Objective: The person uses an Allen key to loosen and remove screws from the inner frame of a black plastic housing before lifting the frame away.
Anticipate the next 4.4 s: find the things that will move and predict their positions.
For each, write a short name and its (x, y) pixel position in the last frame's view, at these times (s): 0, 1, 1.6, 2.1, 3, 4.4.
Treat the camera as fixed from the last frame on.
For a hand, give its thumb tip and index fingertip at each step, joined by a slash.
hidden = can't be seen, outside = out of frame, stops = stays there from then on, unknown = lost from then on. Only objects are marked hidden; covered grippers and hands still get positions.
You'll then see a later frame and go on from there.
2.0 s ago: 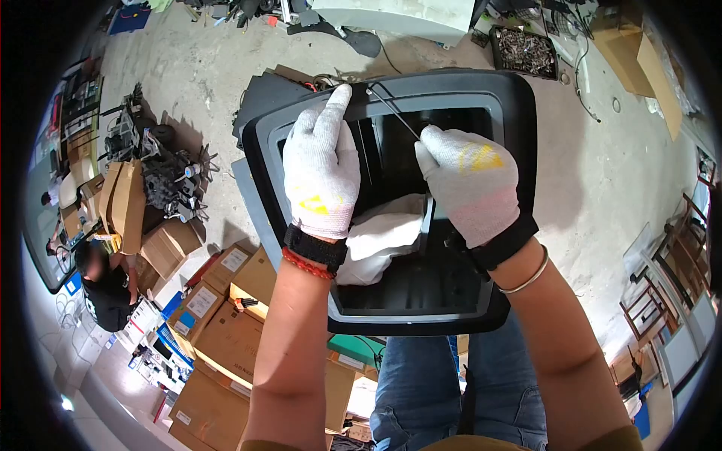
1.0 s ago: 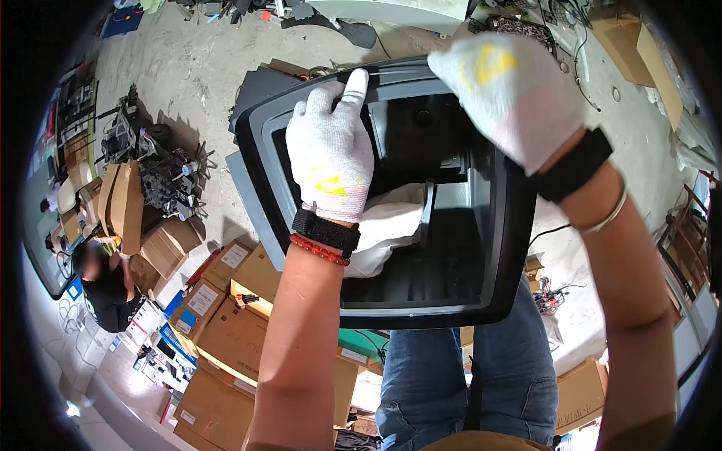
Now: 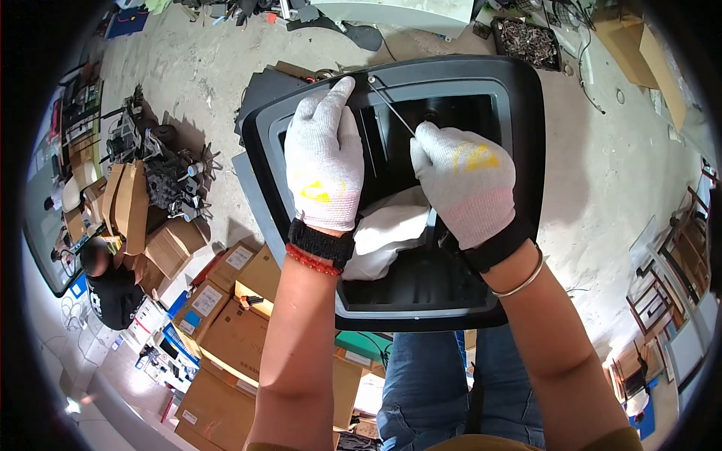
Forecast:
metal Allen key: (396, 114) (411, 98) (408, 99) (398, 108) (408, 97) (381, 114)
left hand: (343, 112)/(349, 84) (345, 110)/(375, 74) (337, 118)/(338, 76) (337, 119)/(347, 75) (345, 117)/(373, 78) (328, 96)/(333, 69)
right hand: (425, 150)/(422, 134) (444, 118)/(439, 107) (447, 142)/(446, 119) (420, 144)/(425, 135) (443, 124)/(440, 113) (393, 147)/(396, 153)

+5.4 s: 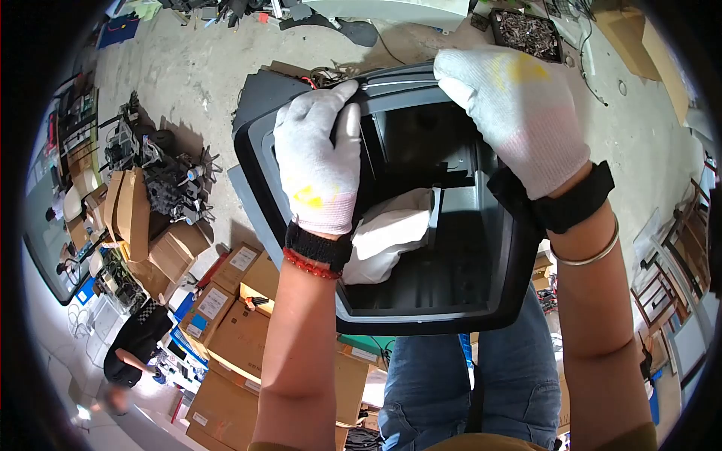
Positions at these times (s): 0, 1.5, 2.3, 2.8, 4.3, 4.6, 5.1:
metal Allen key: (404, 82) (381, 119) (403, 77) (406, 79) (379, 129) (372, 133) (369, 131)
left hand: (348, 109)/(352, 83) (332, 123)/(332, 90) (355, 108)/(361, 79) (360, 84)/(351, 81) (386, 106)/(391, 127) (382, 111)/(375, 129) (369, 112)/(360, 125)
right hand: (454, 79)/(439, 63) (401, 152)/(410, 155) (452, 68)/(446, 53) (459, 80)/(450, 57) (393, 166)/(399, 167) (383, 168)/(392, 170) (370, 172)/(373, 177)

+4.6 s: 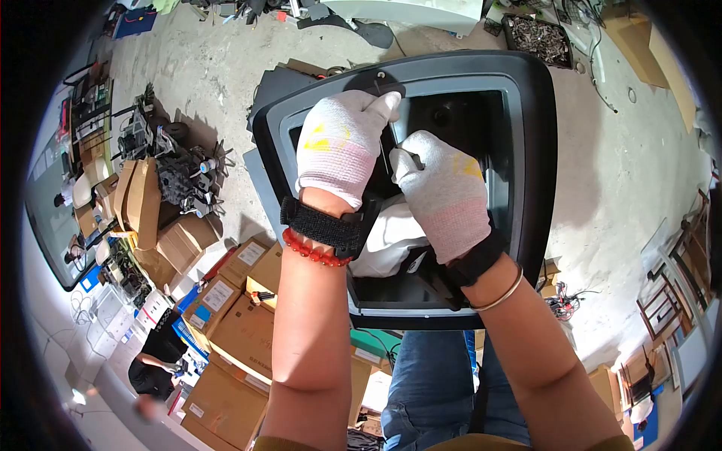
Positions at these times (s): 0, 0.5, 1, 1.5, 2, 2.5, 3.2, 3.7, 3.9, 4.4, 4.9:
metal Allen key: (388, 120) (384, 119) (377, 118) (425, 67) (421, 62) (417, 94) (414, 143) (381, 99) (379, 98) (384, 104) (407, 90)
left hand: (398, 97)/(390, 116) (385, 100)/(377, 113) (355, 97)/(381, 74) (387, 79)/(385, 68) (382, 77)/(374, 71) (377, 92)/(367, 75) (431, 177)/(430, 163) (366, 126)/(375, 116) (373, 119)/(382, 126) (380, 124)/(394, 132) (418, 89)/(449, 99)
right hand: (398, 154)/(406, 157) (384, 157)/(387, 164) (375, 152)/(371, 158) (463, 64)/(462, 73) (468, 54)/(450, 55) (461, 114)/(464, 116) (429, 190)/(434, 185) (422, 126)/(402, 79) (415, 119)/(393, 72) (400, 120)/(384, 73) (471, 117)/(487, 120)

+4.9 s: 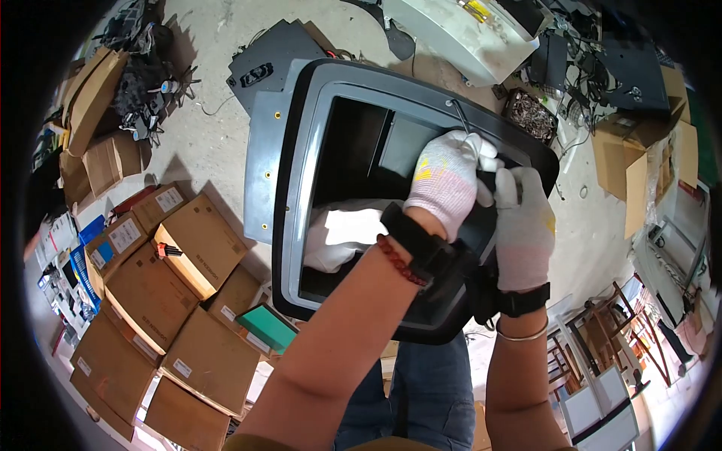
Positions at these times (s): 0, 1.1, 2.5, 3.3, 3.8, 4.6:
metal Allen key: (466, 129) hidden (423, 133) (427, 138) (433, 145) (448, 141)
left hand: (478, 135)/(491, 154) (452, 106)/(455, 88) (410, 116)/(435, 97) (416, 111)/(436, 99) (440, 113)/(455, 101) (444, 109)/(447, 102)
right hand: (501, 176)/(504, 181) (519, 143)/(521, 138) (407, 159)/(396, 161) (422, 161)/(408, 165) (425, 166)/(410, 169) (452, 171)/(443, 173)

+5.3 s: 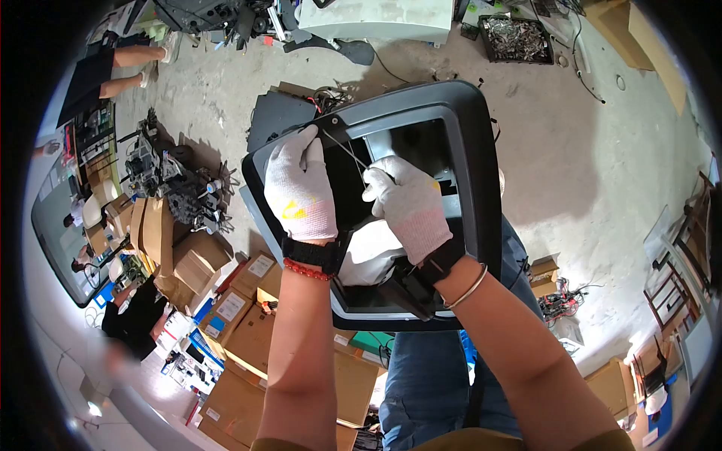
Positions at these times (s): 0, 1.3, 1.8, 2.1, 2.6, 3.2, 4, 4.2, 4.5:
metal Allen key: (346, 151) (364, 120) (364, 115) (364, 123) (360, 111) (361, 114) (352, 156) (348, 178) (346, 150)
left hand: (318, 142)/(316, 130) (336, 147)/(327, 119) (332, 127)/(324, 123) (331, 128)/(326, 123) (333, 124)/(326, 123) (330, 124)/(323, 121) (311, 161)/(314, 146) (317, 179)/(311, 162) (338, 174)/(341, 163)
right hand: (371, 173)/(368, 178) (399, 128)/(403, 130) (398, 116)/(400, 105) (404, 136)/(398, 118) (392, 104)/(394, 95) (401, 107)/(399, 91) (382, 174)/(378, 164) (361, 207)/(366, 202) (351, 185)/(353, 180)

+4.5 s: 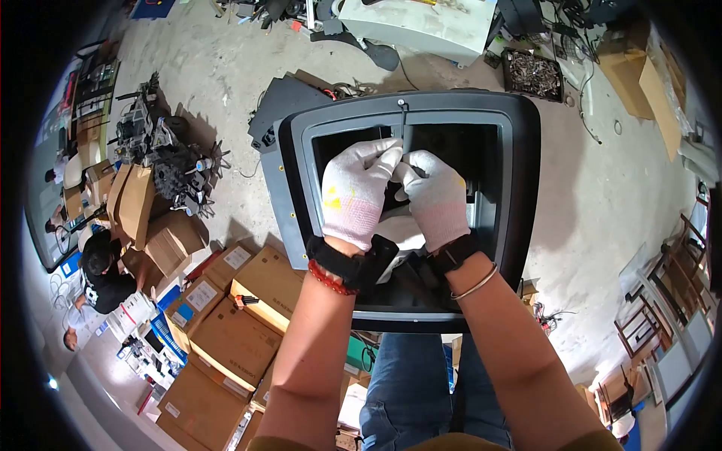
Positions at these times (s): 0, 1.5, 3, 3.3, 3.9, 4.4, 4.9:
metal Allen key: (404, 133) (405, 132) (442, 97) (436, 95) (428, 84) (428, 88) (421, 84)
left hand: (398, 152)/(398, 143) (374, 123)/(399, 100) (403, 103)/(395, 101) stops
right hand: (399, 169)/(398, 165) (403, 160)/(405, 163) (474, 91)/(482, 87) (473, 92)/(474, 89) (459, 70)/(468, 69) (461, 76)/(449, 71) (458, 71)/(442, 63)

